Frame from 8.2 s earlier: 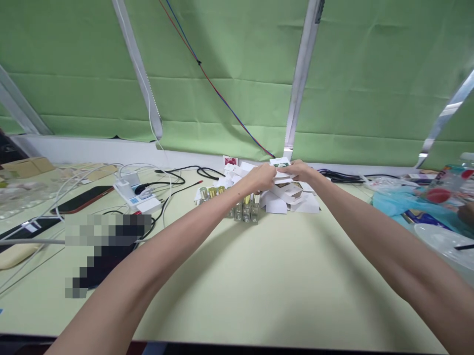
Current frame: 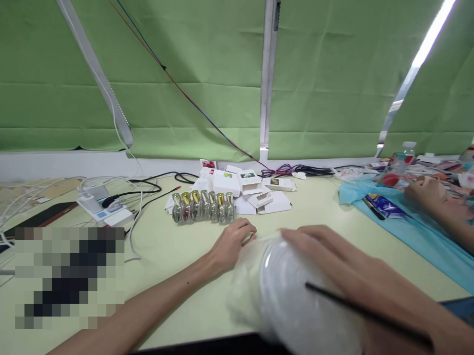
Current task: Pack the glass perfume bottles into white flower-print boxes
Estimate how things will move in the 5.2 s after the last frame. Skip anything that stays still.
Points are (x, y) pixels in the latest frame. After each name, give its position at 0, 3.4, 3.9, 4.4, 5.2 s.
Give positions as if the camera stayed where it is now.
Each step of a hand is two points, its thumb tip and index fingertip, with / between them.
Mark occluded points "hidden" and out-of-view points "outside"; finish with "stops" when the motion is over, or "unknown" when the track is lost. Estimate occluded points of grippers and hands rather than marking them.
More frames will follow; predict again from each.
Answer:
bagged round plastic food tub: (298, 294) (359, 230) stops
glass perfume bottle with silver top: (230, 209) (230, 209) (227, 207) (231, 207) (246, 216)
right hand: (312, 296)/(281, 235) (258, 232)/(262, 236) (226, 203)/(227, 187) (227, 214)/(231, 191) (243, 222)/(239, 209)

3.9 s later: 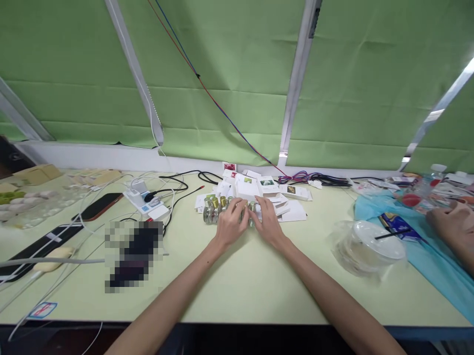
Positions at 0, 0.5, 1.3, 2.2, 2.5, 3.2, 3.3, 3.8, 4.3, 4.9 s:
glass perfume bottle with silver top: (252, 214) (254, 213) (267, 222) (274, 224) (273, 225) (272, 224) (270, 223) (270, 222) (273, 223) (275, 224)
left hand: (246, 210)/(248, 204) (249, 215)/(252, 203) (268, 217)/(268, 217) (274, 214)/(274, 216) (271, 216)/(275, 217) (276, 202)/(274, 206) (271, 201)/(270, 205) (256, 227)/(266, 226) (273, 214)/(275, 215) (270, 216)/(272, 218)
right hand: (252, 211)/(254, 196) (251, 219)/(255, 199) (266, 229)/(263, 217) (269, 230)/(269, 222) (269, 229)/(269, 221) (264, 225)/(266, 216) (264, 226)/(266, 215) (266, 227)/(268, 213) (267, 228)/(268, 212) (268, 229)/(269, 217)

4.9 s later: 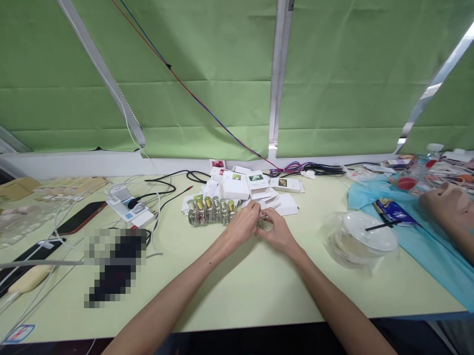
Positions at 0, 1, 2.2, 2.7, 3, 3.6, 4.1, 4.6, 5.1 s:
glass perfume bottle with silver top: (263, 223) (259, 222) (255, 220) (240, 229) stops
left hand: (257, 215)/(259, 217) (251, 192)/(256, 196) (213, 233)/(214, 230) (177, 255)/(181, 255) (161, 269)/(165, 265) (149, 281)/(160, 278) (228, 238)/(235, 239) (242, 233)/(252, 226) (235, 239)/(234, 241)
right hand: (256, 229)/(256, 217) (253, 229)/(256, 215) (253, 225)/(255, 208) (237, 241)/(231, 232) (234, 249)/(226, 240) (233, 252)/(225, 246) (244, 241)/(237, 233) (246, 220)/(242, 215) (231, 208)/(235, 209)

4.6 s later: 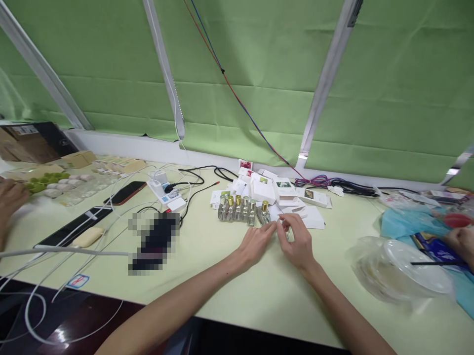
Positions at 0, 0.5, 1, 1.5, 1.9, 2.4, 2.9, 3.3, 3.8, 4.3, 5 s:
glass perfume bottle with gold top: (264, 214) (262, 218) (257, 229) (252, 230) (255, 232) (257, 230) (258, 232) (261, 230) (265, 222) stops
glass perfume bottle with silver top: (251, 215) (251, 215) (251, 215) (251, 215) (251, 215) (251, 215) (251, 215) (251, 215) (252, 215) (248, 226) (251, 229)
left hand: (270, 234)/(279, 229) (261, 238)/(260, 240) (262, 236)/(254, 222) (260, 237)/(256, 219) (262, 235)/(261, 234) (264, 235)/(264, 232) (264, 236)/(264, 228) (270, 239)/(263, 222) (267, 238)/(261, 228) (253, 228)/(250, 221) (256, 231)/(256, 229)
right hand: (282, 222)/(278, 216) (262, 208)/(264, 209) (255, 220)/(259, 223) (251, 221)/(257, 226) (253, 220)/(263, 230) (261, 215)/(269, 220) (263, 215)/(267, 215) (262, 206)/(264, 209) (249, 207)/(254, 210) (250, 219)/(254, 224) (253, 209)/(259, 213)

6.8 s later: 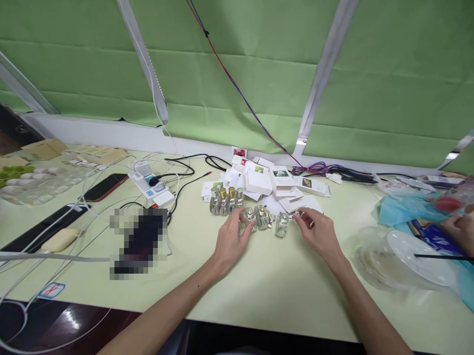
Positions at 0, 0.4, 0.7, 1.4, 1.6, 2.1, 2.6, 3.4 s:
glass perfume bottle with silver top: (239, 199) (239, 199) (239, 199) (235, 207) (234, 214) (230, 229) (233, 227) (236, 223)
left hand: (252, 221)/(247, 210) (254, 223)/(248, 211) (248, 219)/(247, 209) (238, 218)/(233, 212) (241, 221)/(233, 209) (235, 229)/(235, 228) (243, 225)/(240, 219) (242, 222)/(237, 214)
right hand: (296, 216)/(295, 215) (299, 217)/(297, 216) (298, 222)/(296, 218) (237, 195)/(239, 195) (236, 202)/(239, 205) (225, 218)/(234, 220) (231, 213)/(236, 218) (269, 188)/(274, 192)

